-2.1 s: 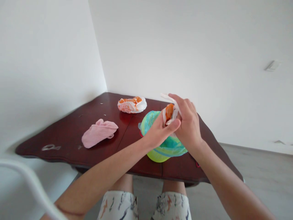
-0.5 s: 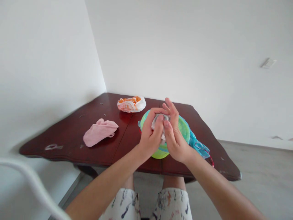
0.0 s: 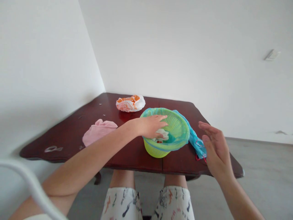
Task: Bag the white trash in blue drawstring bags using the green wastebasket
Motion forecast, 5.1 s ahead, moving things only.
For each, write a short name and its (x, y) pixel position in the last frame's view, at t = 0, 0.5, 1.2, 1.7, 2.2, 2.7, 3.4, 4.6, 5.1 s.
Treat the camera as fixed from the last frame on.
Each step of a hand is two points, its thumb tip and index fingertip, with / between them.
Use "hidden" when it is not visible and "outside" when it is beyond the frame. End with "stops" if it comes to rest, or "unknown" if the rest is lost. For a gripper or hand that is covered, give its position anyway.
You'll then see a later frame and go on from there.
left hand: (164, 137)/(169, 128) (142, 122)/(140, 131) (142, 129)/(137, 130) (143, 134)/(136, 133) (140, 128)/(139, 127) (142, 133)/(143, 119) (147, 146)/(143, 142) (147, 112)/(147, 115) (150, 108)/(145, 108)
right hand: (203, 136)/(202, 126) (194, 143)/(188, 142) (184, 143)/(185, 149) (189, 141)/(187, 146) (191, 139)/(190, 146) (191, 137)/(191, 143) (192, 142)/(189, 147) (183, 121)/(183, 124) (181, 119)/(184, 122)

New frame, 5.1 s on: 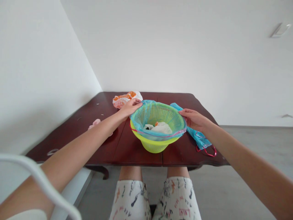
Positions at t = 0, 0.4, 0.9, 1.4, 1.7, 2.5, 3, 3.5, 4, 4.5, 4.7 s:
blue drawstring bag: (158, 120) (161, 119) (162, 118) (162, 120) (163, 120) (169, 127) (170, 127) (167, 129) (154, 124) (154, 120) (153, 124)
left hand: (145, 104)/(141, 104) (146, 101)/(143, 103) (147, 98)/(146, 99) (151, 101)/(152, 100) (149, 99)/(150, 96) (130, 122)/(135, 120) (135, 122)/(136, 122) (127, 123)/(129, 125) (110, 100)/(107, 103) (100, 84)/(109, 95) (97, 80)/(113, 87)
right hand: (178, 112)/(182, 115) (180, 108)/(185, 111) (180, 106)/(185, 105) (168, 109)/(172, 110) (174, 105)/(178, 106) (191, 108)/(194, 110) (198, 105)/(200, 104) (207, 107)/(207, 100) (205, 110)/(202, 108) (207, 108)/(207, 96) (208, 106)/(203, 94)

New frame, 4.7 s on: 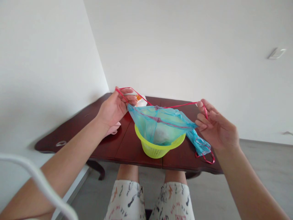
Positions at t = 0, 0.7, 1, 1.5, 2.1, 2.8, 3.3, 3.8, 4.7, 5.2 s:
blue drawstring bag: (160, 123) (166, 126) (165, 129) (164, 132) (163, 131) (162, 130) (164, 132) (164, 127) (161, 126) (162, 131)
left hand: (118, 83)/(129, 89) (177, 104)/(180, 78) (181, 113)/(181, 84) (191, 101)/(184, 115) (177, 93)/(181, 109) (177, 111)/(175, 112) (175, 113)/(187, 107) (145, 98)/(162, 90) (160, 124)/(160, 114) (158, 123)/(158, 114)
right hand: (208, 112)/(204, 102) (184, 109)/(184, 103) (188, 105)/(183, 97) (189, 107)/(187, 92) (189, 106)/(189, 109) (177, 116)/(176, 115) (171, 107)/(163, 111) (187, 97)/(182, 107) (167, 121)/(169, 101) (163, 119)/(162, 120)

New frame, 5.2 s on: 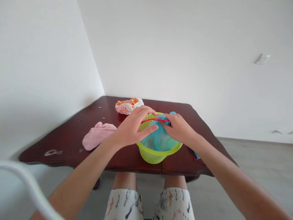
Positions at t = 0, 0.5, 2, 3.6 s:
blue drawstring bag: (160, 136) (162, 116) (164, 110) (164, 110)
blue drawstring bag: (196, 155) (196, 155) (187, 134) (167, 201)
left hand: (157, 128)/(156, 119) (123, 134)/(126, 136) unknown
right hand: (161, 123)/(160, 124) (169, 77)/(174, 79) (191, 142)/(193, 136) (216, 197)/(203, 187)

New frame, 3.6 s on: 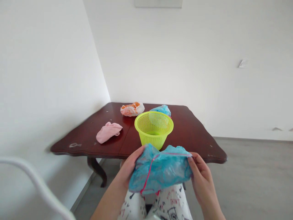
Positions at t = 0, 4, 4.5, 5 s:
blue drawstring bag: (160, 168) (184, 151) stops
pink cloth: (108, 132) hidden hidden (151, 134)

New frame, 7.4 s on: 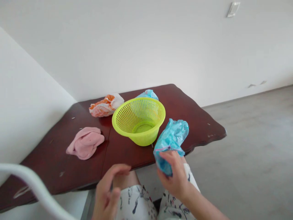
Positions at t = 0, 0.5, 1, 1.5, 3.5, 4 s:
blue drawstring bag: (170, 144) (157, 166) (158, 183) (173, 154) (140, 114) (139, 116)
left hand: (113, 195)/(125, 164) (134, 182)/(133, 188) (136, 186)/(129, 186) unknown
right hand: (162, 165)/(158, 154) (161, 172)/(157, 171) (177, 193)/(162, 167) (204, 158)/(199, 134) unknown

